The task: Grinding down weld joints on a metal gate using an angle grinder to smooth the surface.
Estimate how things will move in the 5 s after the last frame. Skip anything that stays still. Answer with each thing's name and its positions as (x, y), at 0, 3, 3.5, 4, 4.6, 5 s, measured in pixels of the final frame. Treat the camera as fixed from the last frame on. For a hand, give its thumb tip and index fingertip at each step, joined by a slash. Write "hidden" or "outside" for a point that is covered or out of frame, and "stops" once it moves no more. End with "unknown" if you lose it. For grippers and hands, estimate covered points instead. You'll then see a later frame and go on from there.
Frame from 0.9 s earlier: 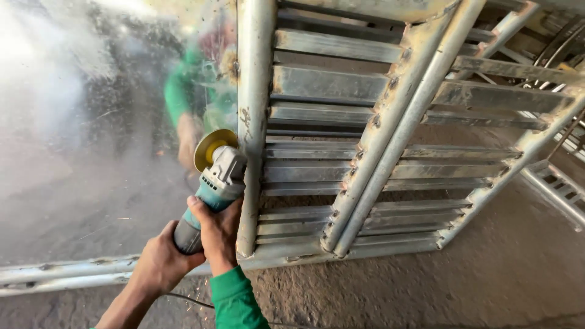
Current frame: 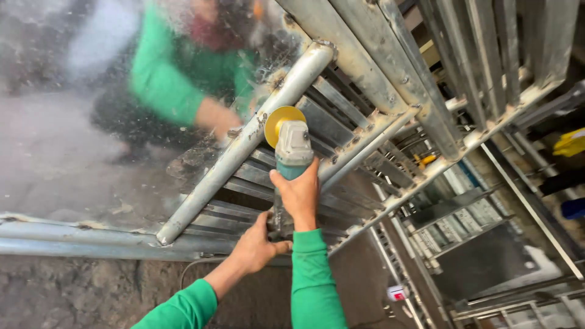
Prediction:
teal angle grinder with yellow disc: (292, 163) (281, 136) (257, 131) (232, 124) (242, 107) (245, 112)
right hand: (277, 171)/(309, 153) (280, 160)/(297, 126) unknown

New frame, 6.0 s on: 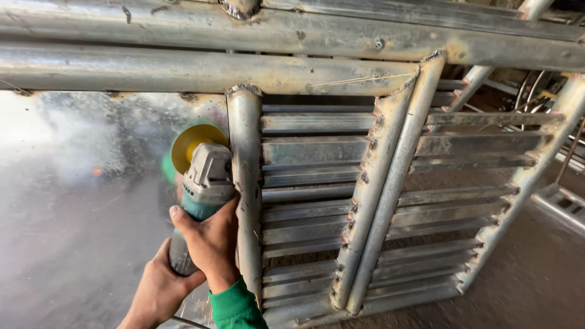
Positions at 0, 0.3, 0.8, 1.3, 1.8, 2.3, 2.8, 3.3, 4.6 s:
teal angle grinder with yellow disc: (200, 203) (196, 202) (184, 189) (197, 212) (188, 214) (194, 198) (192, 199) (199, 199) (202, 230)
left hand: (205, 269)/(187, 257) (203, 269)/(184, 258) (204, 266)/(188, 247) (200, 282)/(187, 269) (207, 279)/(191, 268) (203, 267)/(189, 255) (208, 274)/(187, 267) (206, 269)/(192, 256) (200, 296)/(186, 281)
right hand: (173, 209)/(211, 180) (168, 207)/(214, 172) (164, 203)/(213, 173) (169, 220)/(212, 193) (167, 224)/(212, 191) (169, 204)/(210, 178) (170, 216)/(208, 183) (173, 207)/(215, 176) (178, 233)/(217, 207)

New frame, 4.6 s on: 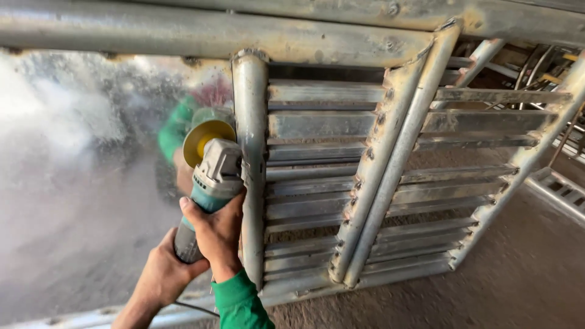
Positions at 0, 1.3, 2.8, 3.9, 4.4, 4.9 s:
teal angle grinder with yellow disc: (207, 194) (206, 247) (212, 310) stops
left hand: (206, 258)/(191, 244) (193, 309)/(178, 280) (178, 328)/(175, 315) outside/(176, 325) outside/(178, 325) outside
right hand: (184, 195)/(223, 171) (187, 248)/(223, 229) (226, 297)/(207, 297) (218, 302)/(207, 308) (222, 298)/(220, 299) (219, 298)/(220, 299)

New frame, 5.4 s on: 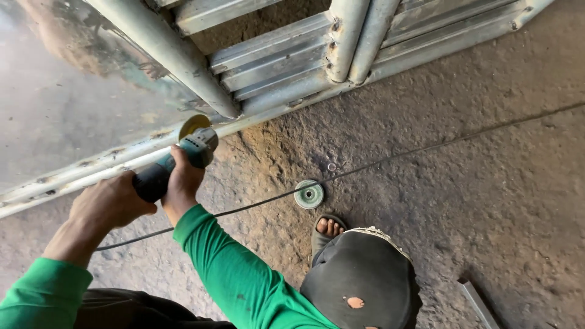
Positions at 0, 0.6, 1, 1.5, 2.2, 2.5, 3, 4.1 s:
teal angle grinder with yellow disc: (179, 160) (175, 154) (183, 167) (181, 160) (169, 166) (131, 177) (130, 177) (123, 171)
left hand: (156, 209)/(138, 192) (155, 211)/(136, 191) (156, 213)/(139, 191) (154, 211)/(135, 188) (140, 215)/(122, 197) (90, 220)/(79, 207) (91, 211)/(77, 197) (75, 192)/(71, 183)
right hand: (176, 146)/(186, 142) (174, 147)/(185, 142) (179, 150)/(185, 146) (177, 149)/(184, 146) (166, 154)/(172, 153) (135, 162)/(125, 167) (136, 162)/(117, 168) (133, 152)/(116, 156)

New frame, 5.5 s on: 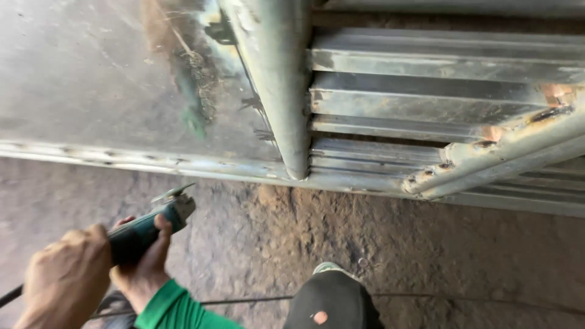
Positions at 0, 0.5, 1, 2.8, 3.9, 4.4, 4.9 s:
teal angle grinder with yellow disc: (148, 228) hidden hidden (60, 248) (130, 181) (134, 182) (137, 182)
left hand: (81, 255)/(83, 253) (190, 204)/(196, 195) unknown

